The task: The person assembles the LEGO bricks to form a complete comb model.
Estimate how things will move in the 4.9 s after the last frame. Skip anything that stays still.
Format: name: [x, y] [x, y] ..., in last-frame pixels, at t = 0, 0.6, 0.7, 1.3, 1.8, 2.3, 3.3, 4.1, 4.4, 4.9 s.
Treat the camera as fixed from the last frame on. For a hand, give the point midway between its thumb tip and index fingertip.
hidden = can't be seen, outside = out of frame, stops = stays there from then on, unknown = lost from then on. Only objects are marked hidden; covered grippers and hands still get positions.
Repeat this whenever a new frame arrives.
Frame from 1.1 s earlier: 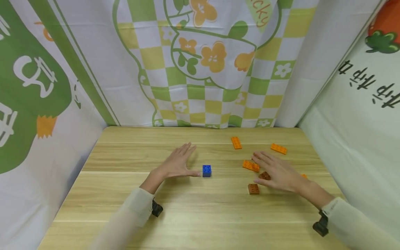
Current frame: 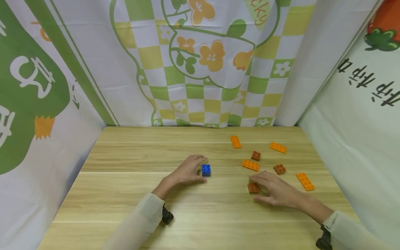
brown square LEGO brick: [253, 188] [253, 188] [253, 188] [248, 185] [239, 181] [233, 176] [219, 169] [211, 166] [209, 165] [208, 166]
right hand: [254, 187] [254, 187] [253, 187] [249, 184] [242, 181] [236, 176] [221, 169] [213, 166] stops

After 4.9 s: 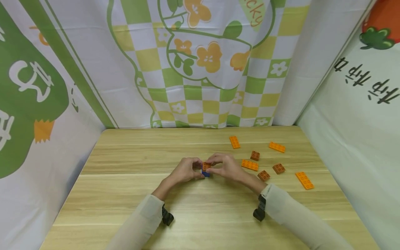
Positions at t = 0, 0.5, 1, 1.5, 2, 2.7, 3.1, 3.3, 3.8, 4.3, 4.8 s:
right hand: [209, 166] [208, 166] [207, 167] [207, 167] [207, 166] [214, 166] [224, 166] [227, 165] [242, 164] [248, 164] [249, 165]

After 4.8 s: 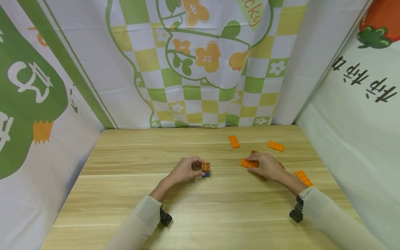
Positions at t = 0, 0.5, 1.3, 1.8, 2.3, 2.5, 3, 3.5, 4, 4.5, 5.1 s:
orange flat LEGO plate: [249, 164] [249, 165] [245, 164] [241, 163] [234, 163] [230, 162] [223, 161] [218, 162] [213, 164] stops
right hand: [248, 164] [247, 165] [243, 163] [239, 163] [233, 163] [230, 162] [222, 163] [217, 164] [213, 165] [209, 166] [209, 165]

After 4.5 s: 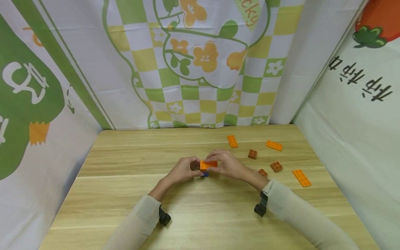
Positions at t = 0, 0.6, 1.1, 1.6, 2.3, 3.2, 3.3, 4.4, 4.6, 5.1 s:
right hand: [208, 165] [208, 165] [208, 166] [208, 166] [211, 167] [233, 167] [237, 167] [261, 174] stops

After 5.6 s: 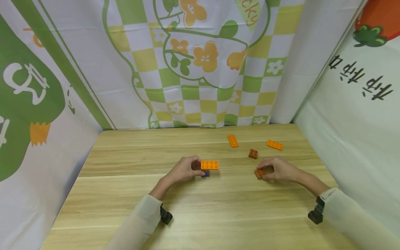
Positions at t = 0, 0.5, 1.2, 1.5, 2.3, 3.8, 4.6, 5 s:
brown square LEGO brick: [260, 173] [256, 172] [247, 167] [243, 166] [231, 165] [213, 162] [207, 161] [206, 163]
right hand: [261, 173] [257, 173] [249, 168] [245, 167] [233, 166] [215, 163] [209, 162] [208, 163]

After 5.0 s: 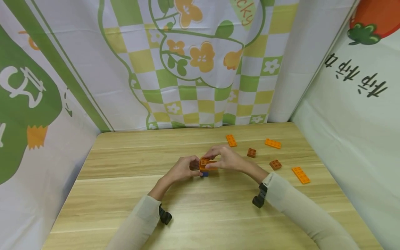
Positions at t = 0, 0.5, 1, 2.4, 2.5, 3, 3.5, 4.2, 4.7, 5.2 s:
right hand: [207, 163] [207, 162] [206, 162] [207, 161] [208, 160] [217, 150] [225, 145] [230, 142] stops

